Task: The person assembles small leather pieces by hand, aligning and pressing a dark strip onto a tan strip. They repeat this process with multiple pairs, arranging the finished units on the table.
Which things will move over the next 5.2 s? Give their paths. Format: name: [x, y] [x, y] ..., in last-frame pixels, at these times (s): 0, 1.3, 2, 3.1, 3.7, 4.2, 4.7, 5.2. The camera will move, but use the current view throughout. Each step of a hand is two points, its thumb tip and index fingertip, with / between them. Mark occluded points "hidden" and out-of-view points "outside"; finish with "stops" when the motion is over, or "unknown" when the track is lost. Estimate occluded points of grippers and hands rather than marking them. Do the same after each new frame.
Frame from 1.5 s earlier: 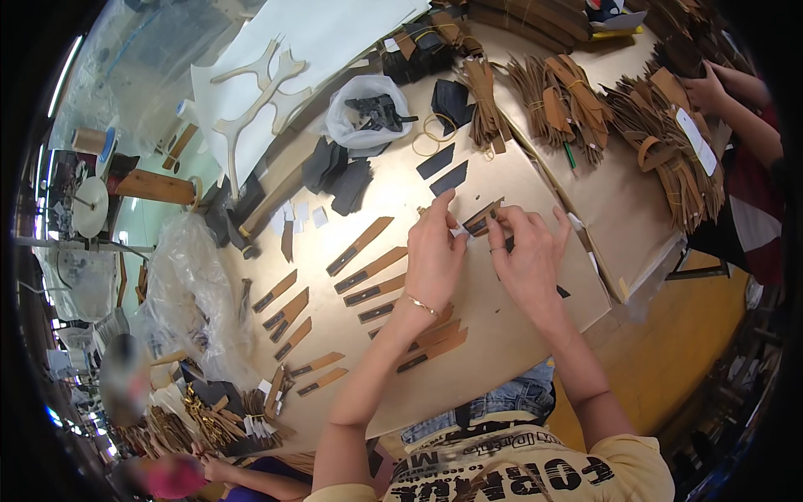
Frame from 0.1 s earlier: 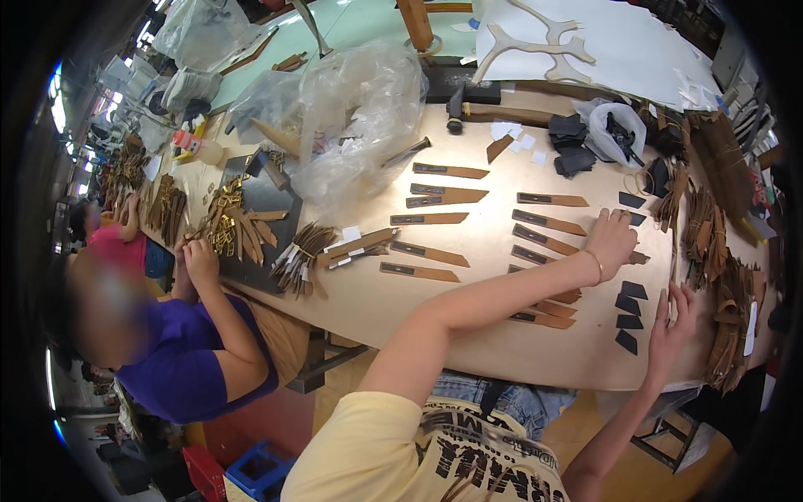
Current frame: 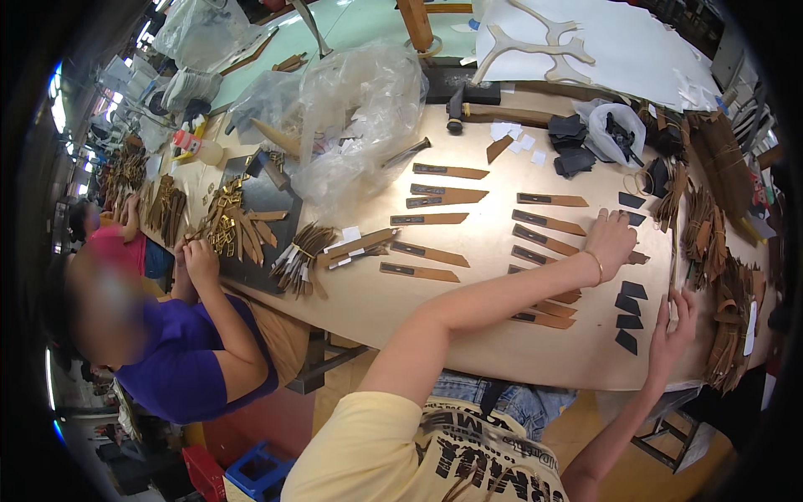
tan leather strip with dark backing: [631, 257] [480, 230] [365, 243] [349, 243] stops
left hand: [624, 259]/[620, 242] [476, 234]/[479, 221] [338, 240]/[335, 230] [442, 381]/[448, 371] [421, 366]/[402, 331] [417, 361]/[403, 328] [406, 353]/[400, 326] [410, 357]/[399, 326]
right hand: [667, 304]/[674, 292] [652, 316]/[656, 304] [601, 284]/[606, 269] [575, 305]/[580, 289] [585, 289]/[588, 271] stops

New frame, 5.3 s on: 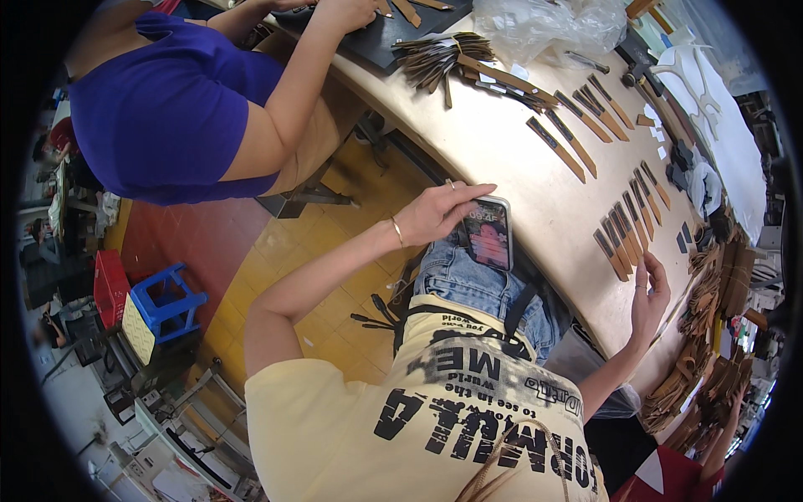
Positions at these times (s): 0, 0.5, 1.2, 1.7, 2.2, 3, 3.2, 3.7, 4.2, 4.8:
white smartphone: [486, 232] [488, 232] [488, 232] [485, 289] [462, 290] [466, 268] [501, 279] hidden hidden hidden
left hand: [476, 222]/[494, 184] [475, 216]/[492, 184] [472, 206]/[488, 182] [460, 328]/[472, 314] [427, 323]/[451, 309] [447, 239]/[436, 198] [457, 250]/[465, 232] [634, 176]/[641, 164] [593, 80]/[590, 76] [534, 164]/[547, 153]
right hand: [643, 263]/[645, 254] [644, 265]/[646, 257] [643, 270]/[644, 263] [632, 283]/[637, 275] [500, 285]/[503, 286] [476, 286]/[484, 276] [501, 295]/[502, 275] [643, 323]/[647, 312] [679, 326]/[681, 318] [669, 266]/[673, 255]

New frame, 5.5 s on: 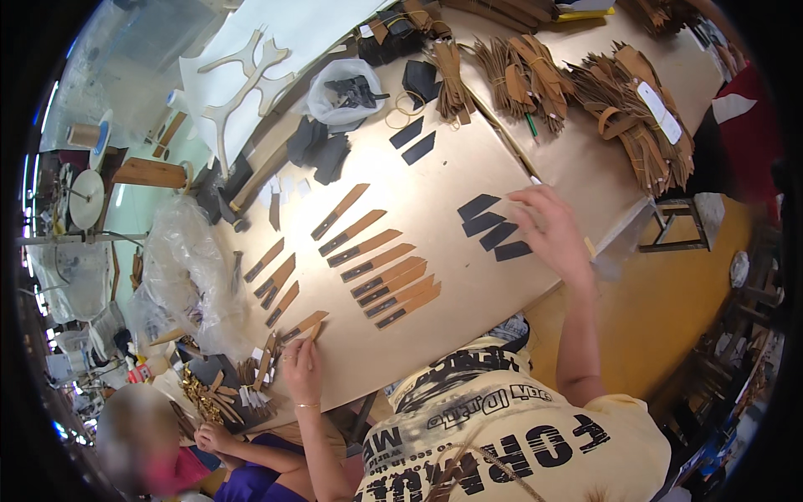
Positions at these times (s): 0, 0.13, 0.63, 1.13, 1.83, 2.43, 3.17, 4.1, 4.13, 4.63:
tan leather strip: [312, 334] [301, 338] [421, 236] [441, 208] [426, 185] [426, 184] [421, 189] [425, 187] stops
black angled patch: [418, 148] [418, 148] [434, 180] stops
left hand: [310, 348]/[307, 340] [301, 347]/[298, 341] [407, 236]/[424, 232] [423, 237]/[424, 218] [411, 220]/[418, 201] [411, 225]/[419, 202] [410, 216]/[406, 201] [411, 226]/[421, 204] [411, 226]/[421, 204] [416, 229]/[427, 209]
right hand: [520, 210]/[516, 197] [470, 198]/[466, 181] [443, 219]/[443, 182] [457, 200]/[462, 164] [443, 184]/[440, 152] [441, 188]/[439, 155] stops

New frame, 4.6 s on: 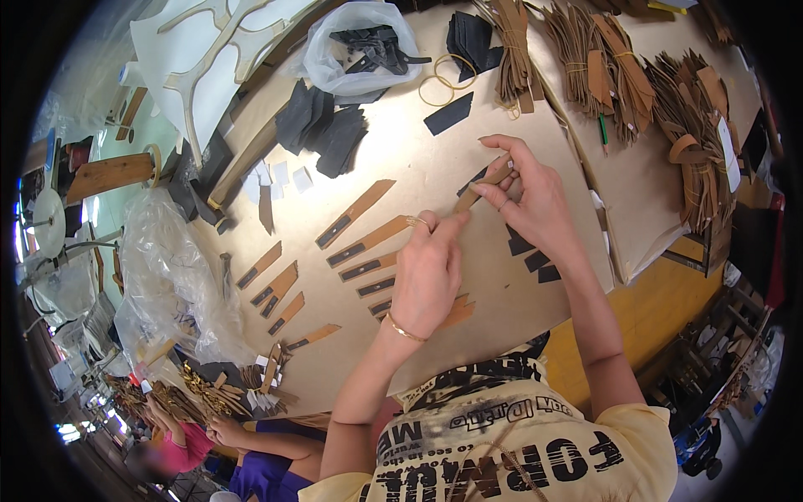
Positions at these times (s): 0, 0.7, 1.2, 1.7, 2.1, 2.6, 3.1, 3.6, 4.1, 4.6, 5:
tan leather strip: [476, 190] [474, 191] [477, 188] [477, 187] [478, 186] [478, 184] [471, 187] [477, 182] [488, 174] [493, 171] [485, 177]
black angled patch: [474, 179] [474, 179] [474, 179] [474, 179] [474, 179] [479, 175] [490, 170] [485, 172] [490, 170] [485, 177] [476, 184]
left hand: [450, 238]/[466, 214] [446, 240]/[457, 204] [450, 239]/[452, 199] [454, 238]/[451, 199] [453, 238]/[450, 200] [455, 237]/[451, 199] [454, 214]/[450, 200] [467, 212]/[465, 199] [478, 196]/[472, 194] [309, 176]/[288, 166] [366, 189]/[357, 178]
right hand: [480, 190]/[485, 145] [483, 185]/[490, 150] [486, 191]/[490, 154] [502, 173]/[512, 142] [503, 173]/[515, 144] [513, 171]/[515, 153] [476, 219]/[473, 188] [482, 186]/[489, 176] [499, 178]/[502, 173] [500, 174]/[507, 175] [495, 177]/[502, 179]

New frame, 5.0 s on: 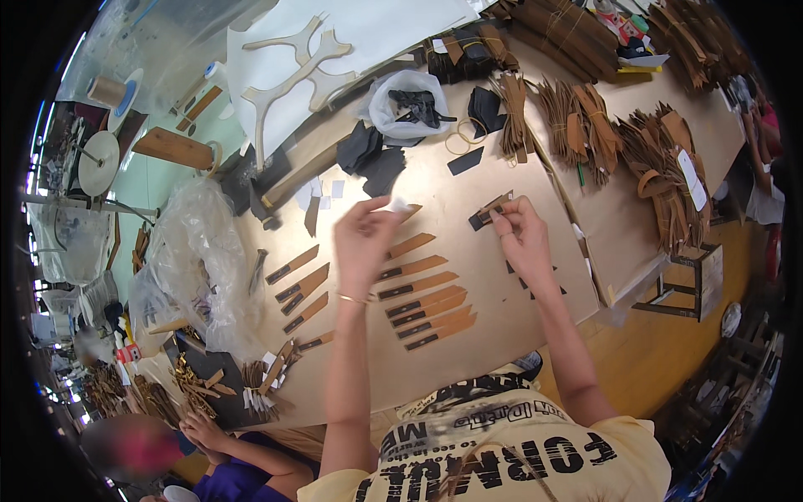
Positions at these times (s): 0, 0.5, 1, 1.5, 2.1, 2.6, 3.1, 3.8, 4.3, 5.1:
tan leather strip: [489, 212] [492, 212] [493, 211] [490, 210] [497, 206] [495, 210] [494, 211] [499, 211] [472, 209] [479, 207]
black angled patch: [482, 217] [484, 214] [487, 210] [492, 202] [497, 200] hidden hidden hidden hidden [490, 207]
small white tag: [399, 206] [470, 223] [471, 221] [470, 220] hidden hidden hidden hidden [466, 201] [466, 205]
left hand: [398, 212]/[391, 204] [474, 227]/[460, 233] [476, 229]/[460, 232] [472, 232]/[458, 225] [474, 250]/[485, 221] [482, 203]/[491, 196] [473, 214]/[489, 197] [472, 221]/[486, 196] [469, 243]/[481, 215] [478, 248]/[483, 226]
right hand: [497, 212]/[502, 214] [494, 217]/[499, 215] [490, 218]/[494, 215] [481, 239]/[482, 219] [487, 237]/[487, 222] [506, 202]/[514, 194] [503, 218]/[504, 213] [505, 213]/[511, 214] [493, 206]/[499, 210] [508, 210]/[516, 213]

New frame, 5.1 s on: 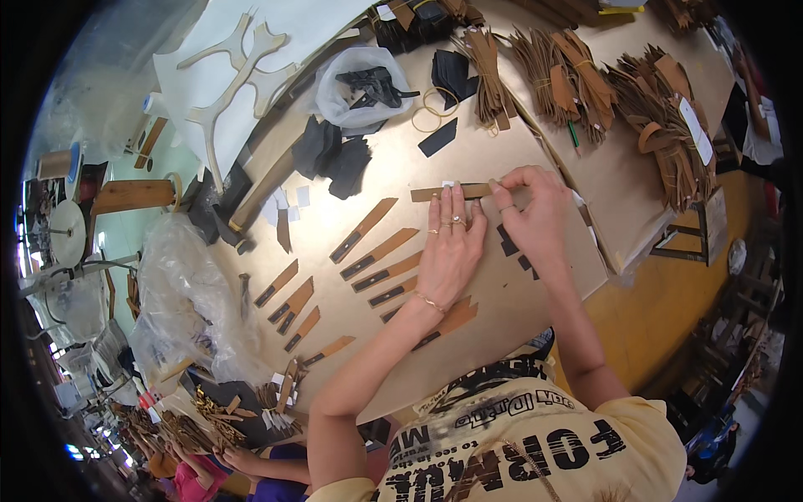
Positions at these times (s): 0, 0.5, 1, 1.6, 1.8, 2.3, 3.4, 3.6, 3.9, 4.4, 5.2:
tan leather strip: [462, 191] [464, 192] [463, 192] [488, 183] [400, 251] [287, 375] [282, 388] stops
tan leather strip: [329, 350] [329, 350] [329, 350] [329, 350] [329, 350] [329, 350] [418, 276] [454, 268] [486, 243] [468, 215] [462, 215]
black angled patch: [438, 138] [438, 138] [438, 138] [438, 138] [438, 138] [438, 138] [450, 163] [469, 200] stops
right hand: [495, 185]/[505, 186] [502, 191]/[514, 193] [503, 193]/[510, 189] [516, 175]/[520, 163] [530, 187]/[532, 178] [367, 337]/[356, 330] [448, 217]/[455, 172] [477, 247]/[481, 202] [488, 253]/[483, 209] [477, 210]/[484, 187] [471, 210]/[482, 199]

